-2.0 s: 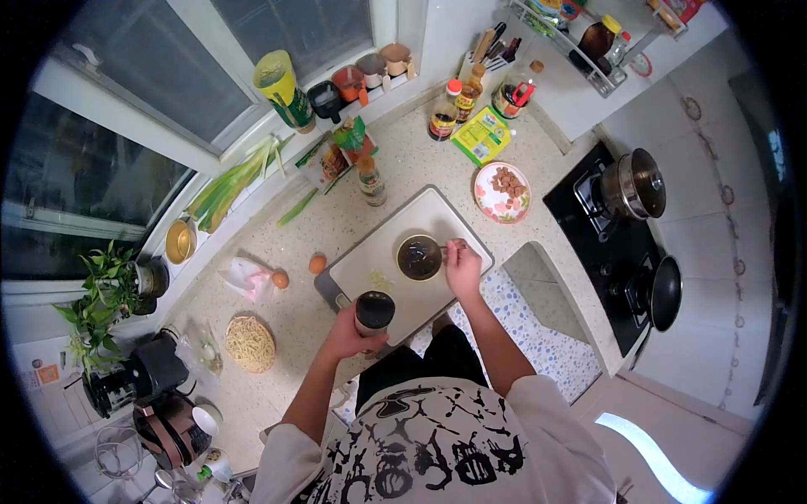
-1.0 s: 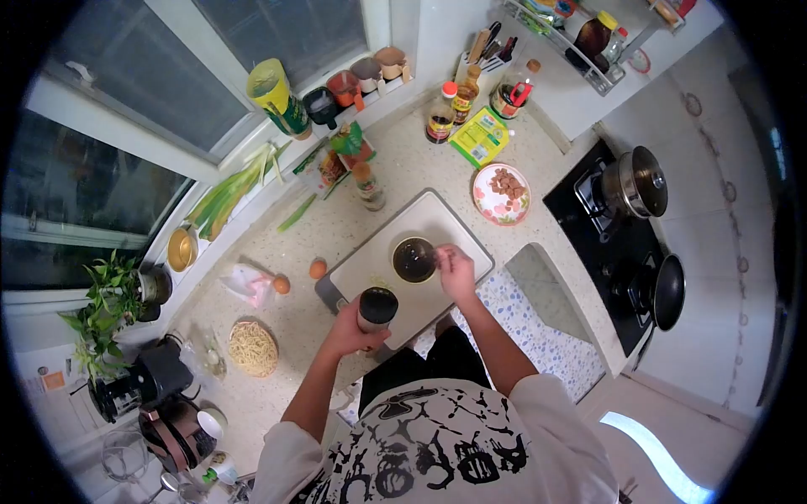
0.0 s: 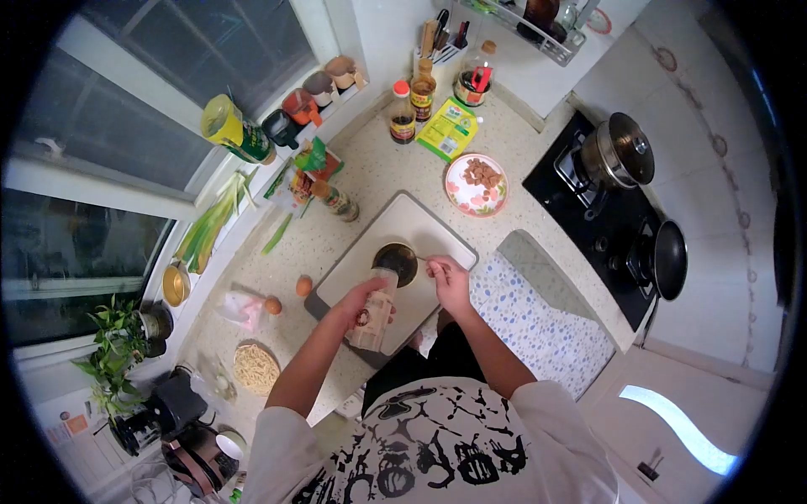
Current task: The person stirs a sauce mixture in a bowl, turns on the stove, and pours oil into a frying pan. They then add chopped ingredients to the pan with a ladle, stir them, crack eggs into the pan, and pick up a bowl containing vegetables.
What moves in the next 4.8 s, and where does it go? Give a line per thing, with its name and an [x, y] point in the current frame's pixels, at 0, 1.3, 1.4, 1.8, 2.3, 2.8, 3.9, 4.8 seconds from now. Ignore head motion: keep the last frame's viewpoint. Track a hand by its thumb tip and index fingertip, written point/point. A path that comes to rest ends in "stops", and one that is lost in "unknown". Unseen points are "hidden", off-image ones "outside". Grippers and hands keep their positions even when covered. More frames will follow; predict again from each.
seasoning jar with black lid: [373, 310] [358, 321] [359, 321] [356, 322] [353, 312] [370, 298] [705, 36] hidden
left hand: [383, 281]/[392, 294] [374, 338]/[363, 311] [373, 339]/[361, 308] [370, 340]/[359, 312] [371, 329]/[355, 297] [397, 316]/[377, 277] [530, 211]/[502, 123] [492, 212]/[477, 156]
right hand: [432, 262]/[430, 259] [418, 253]/[418, 257] [413, 254]/[414, 259] [416, 254]/[414, 258] [424, 286]/[422, 288] [379, 329]/[370, 300] unknown

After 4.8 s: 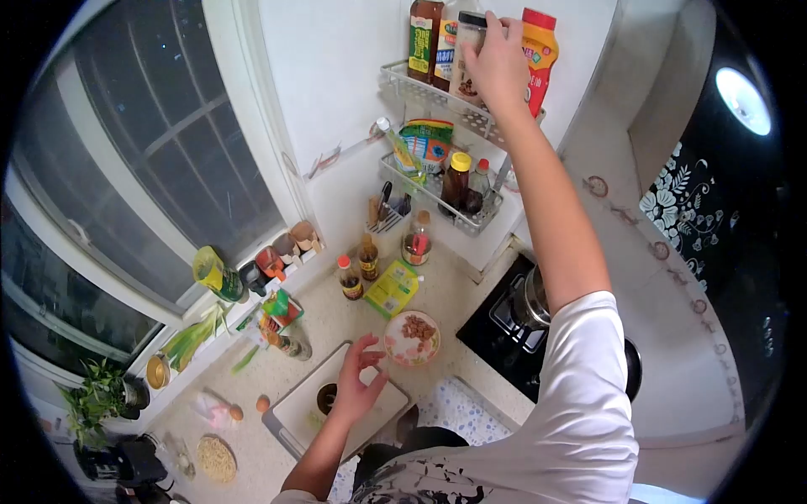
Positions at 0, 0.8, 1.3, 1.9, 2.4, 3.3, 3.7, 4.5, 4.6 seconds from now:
metal-edged cabinet door: hidden hidden hidden hidden hidden hidden hidden [498, 423] [499, 446]
left hand: [383, 375]/[369, 337] [457, 450]/[462, 422] [506, 439]/[508, 414] [512, 432]/[512, 408] [514, 434]/[514, 410] [511, 432]/[512, 410] [472, 438]/[465, 427] [445, 435]/[450, 432] [453, 427]/[460, 425]
right hand: [468, 39]/[491, 17] [525, 434]/[533, 429] [550, 397]/[560, 402] [549, 395]/[555, 391] [549, 396]/[554, 391] [550, 394]/[555, 385] [505, 430]/[500, 428] [518, 440]/[509, 433] [515, 461]/[504, 457]

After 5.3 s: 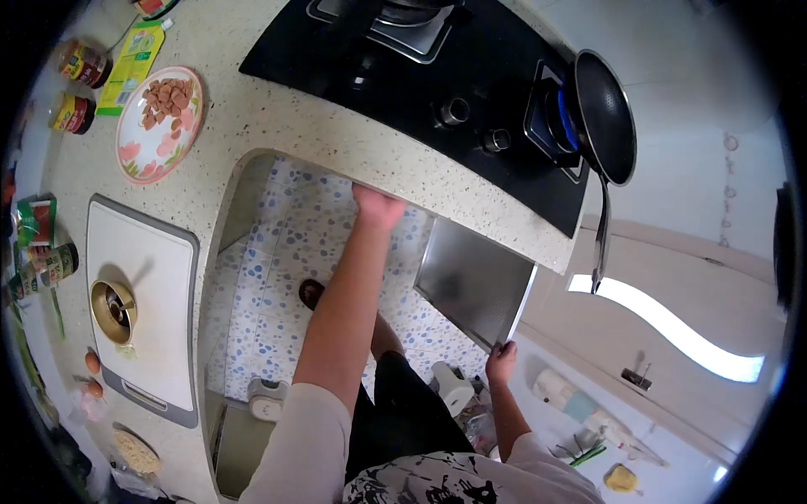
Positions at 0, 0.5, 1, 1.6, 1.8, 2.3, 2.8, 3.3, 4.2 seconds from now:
large clear bottle of cooking oil: hidden hidden [328, 157] [325, 158] [331, 175] [382, 314] [397, 351] [389, 389] [575, 423]
red oil bottle cap: hidden hidden hidden hidden [374, 187] [416, 309] [445, 379] [417, 373] [567, 376]
metal-edged cabinet door: [474, 280] [466, 281] [466, 281] [466, 281] [466, 281] [466, 281] [466, 281] [466, 281] [425, 229]
metal-edged cabinet door: hidden [335, 198] [236, 256] [236, 260] [247, 249] [313, 207] [349, 215] [349, 215] hidden
left hand: [358, 160]/[385, 143] [336, 239]/[375, 221] [244, 286]/[251, 278] [253, 285]/[256, 281] [265, 283]/[271, 276] [350, 241]/[357, 241] [427, 381]/[418, 369] [436, 391]/[418, 397] [552, 374]/[523, 414]
right hand: [497, 346]/[505, 342] [461, 312]/[471, 290] [364, 191]/[380, 165] [348, 170]/[357, 150] [360, 201]/[372, 195] [404, 322]/[416, 320] [437, 408]/[445, 403] [505, 373]/[509, 357] [433, 255]/[435, 241]

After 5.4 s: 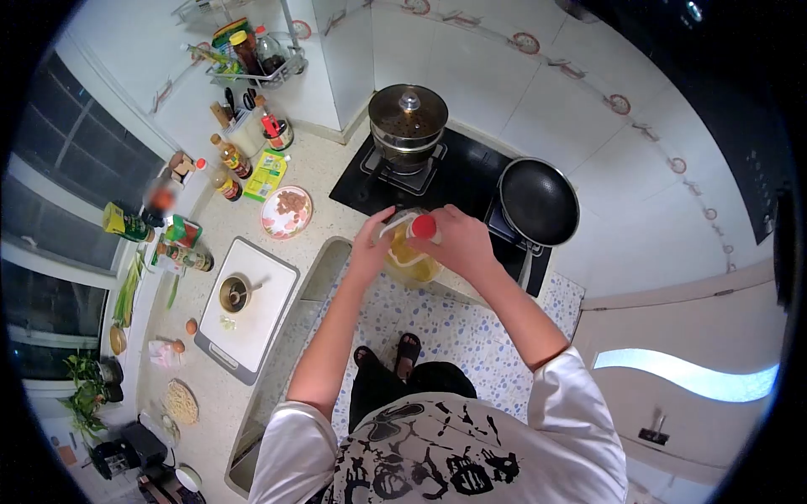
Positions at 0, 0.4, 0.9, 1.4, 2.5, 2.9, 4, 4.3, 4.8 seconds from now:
large clear bottle of cooking oil: [411, 251] [412, 248] [412, 249] [420, 245] [414, 241] [416, 268] [510, 264] [522, 280] [437, 279]
red oil bottle cap: [424, 227] [420, 228] [417, 229] [459, 277] stops
left hand: [391, 234]/[395, 213] [393, 233]/[397, 216] [396, 232]/[403, 219] [395, 231]/[402, 218] [378, 231]/[381, 211] [374, 245]/[390, 248] [470, 265]/[482, 253] [479, 284]/[487, 261] [440, 286]/[471, 266]
right hand: [416, 241]/[436, 224] [417, 241]/[422, 219] [421, 236]/[411, 214] [451, 278]/[465, 272] [398, 259]/[410, 258] [433, 231]/[449, 243] [557, 298]/[578, 257] [569, 308]/[604, 250] [526, 268]/[512, 274]

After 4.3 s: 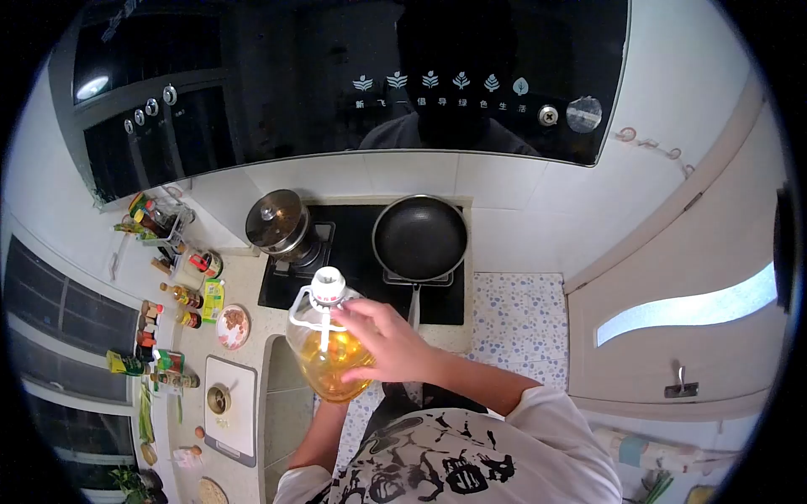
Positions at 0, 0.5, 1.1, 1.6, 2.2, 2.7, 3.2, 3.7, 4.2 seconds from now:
black frying pan: [420, 238] [420, 238] [429, 230] [432, 233] [397, 230] [428, 216] [418, 265] [394, 226] [424, 233]
large clear bottle of cooking oil: [332, 345] [287, 359] [276, 352] [270, 352] [269, 359] [268, 360] [264, 355] [262, 367] [266, 360]
left hand: [327, 352]/[340, 329] [292, 363]/[315, 340] [273, 360]/[299, 336] [267, 360]/[292, 335] [267, 362]/[288, 340] [265, 365]/[289, 340] [267, 361]/[286, 340] stops
right hand: [348, 365]/[340, 309] [409, 312]/[407, 319] [436, 302]/[443, 304] [455, 315]/[458, 317] [415, 317]/[420, 313] [439, 305]/[443, 300] [468, 346]/[471, 343] [408, 319]/[411, 316] [415, 319]/[419, 318]

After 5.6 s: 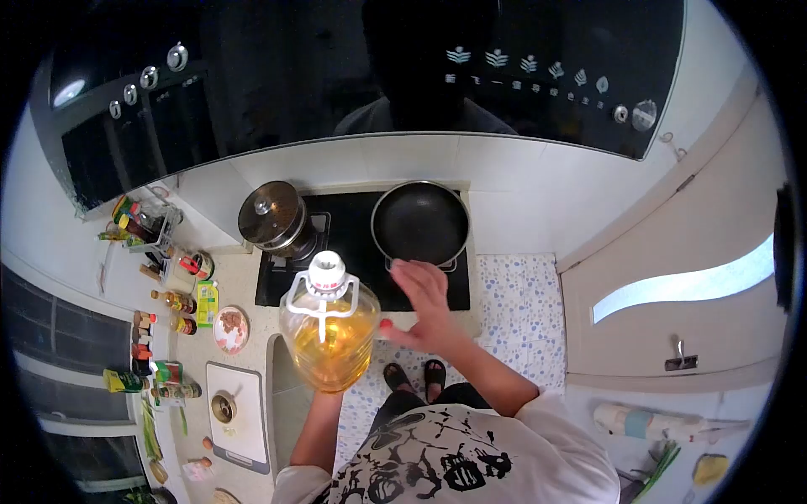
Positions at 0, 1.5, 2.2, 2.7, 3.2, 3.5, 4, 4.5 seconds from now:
large clear bottle of cooking oil: [329, 328] [368, 306] stops
left hand: [307, 339]/[329, 319] [318, 330]/[345, 315] stops
right hand: [385, 321]/[396, 271] [391, 299]/[399, 261] stops

